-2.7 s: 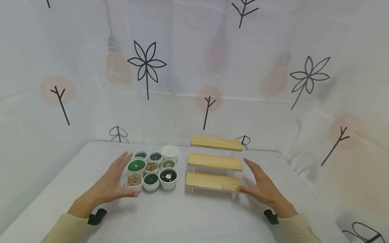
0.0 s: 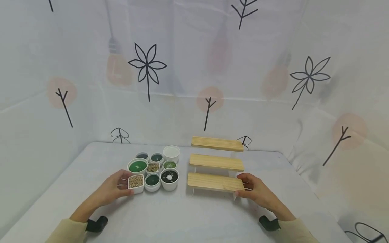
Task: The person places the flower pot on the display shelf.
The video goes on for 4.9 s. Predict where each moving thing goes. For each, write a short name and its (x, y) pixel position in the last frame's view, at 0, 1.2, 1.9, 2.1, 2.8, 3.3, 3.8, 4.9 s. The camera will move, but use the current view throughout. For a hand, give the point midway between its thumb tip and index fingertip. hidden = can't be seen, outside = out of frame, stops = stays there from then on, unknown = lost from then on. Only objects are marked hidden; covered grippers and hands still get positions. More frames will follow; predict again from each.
square white pot with pebbles: (136, 184) (144, 176) (183, 161) (191, 156) (218, 139) (233, 139) (236, 138) (236, 138)
left hand: (138, 185) (146, 178) (185, 162) (193, 156) (221, 138) (236, 138) (239, 136) (224, 147)

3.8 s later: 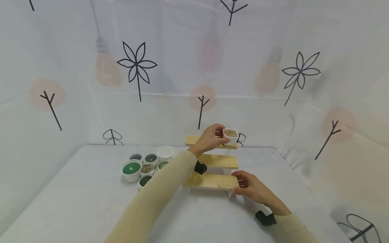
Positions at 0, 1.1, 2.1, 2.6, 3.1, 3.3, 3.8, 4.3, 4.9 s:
left hand: (233, 134) (218, 146) (173, 175) (159, 176) (156, 179) (155, 179) (153, 182) stops

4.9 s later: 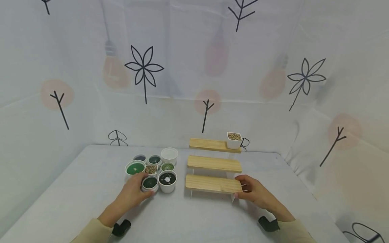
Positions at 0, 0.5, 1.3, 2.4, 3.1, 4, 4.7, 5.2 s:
small round white pot with dark green filling: (150, 184) (150, 185) (154, 175) (198, 146) (216, 141) stops
left hand: (156, 185) (155, 186) (160, 176) (205, 146) (223, 140) (226, 138) (223, 140) (210, 155)

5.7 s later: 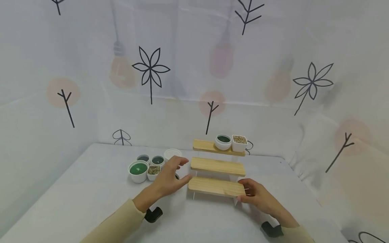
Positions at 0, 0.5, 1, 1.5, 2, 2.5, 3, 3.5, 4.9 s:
tall round white pot with black filling: (177, 177) (177, 177) (177, 177) (170, 181) (170, 181) (170, 181) (170, 180) (171, 179) (181, 161)
left hand: (195, 169) (185, 174) (181, 176) (179, 178) (177, 179) (177, 179) (177, 178) (178, 176) (190, 158)

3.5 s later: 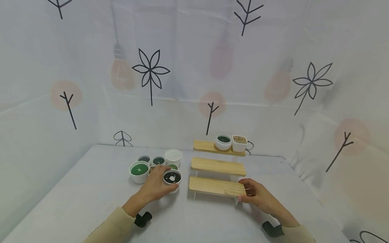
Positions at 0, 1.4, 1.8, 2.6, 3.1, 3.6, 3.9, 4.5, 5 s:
tall round white pot with black filling: (172, 180) (183, 162) (194, 146) (203, 139) stops
left hand: (180, 178) (191, 159) (202, 143) (210, 135) (212, 134) (212, 135) (209, 136) (198, 143) (180, 160)

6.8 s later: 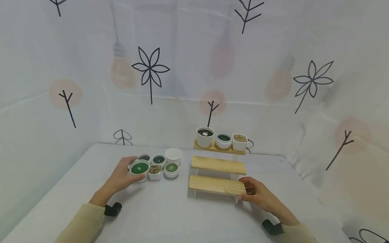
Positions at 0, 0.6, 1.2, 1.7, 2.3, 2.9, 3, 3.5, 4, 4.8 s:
wide round white pot with bright green filling: (139, 171) (139, 171) (139, 171) (138, 169) (146, 164) (182, 161) (189, 161) (216, 159) (230, 160) (236, 159)
left hand: (146, 167) (145, 167) (144, 168) (143, 165) (153, 159) (189, 157) (196, 156) (223, 155) (237, 157) (241, 158)

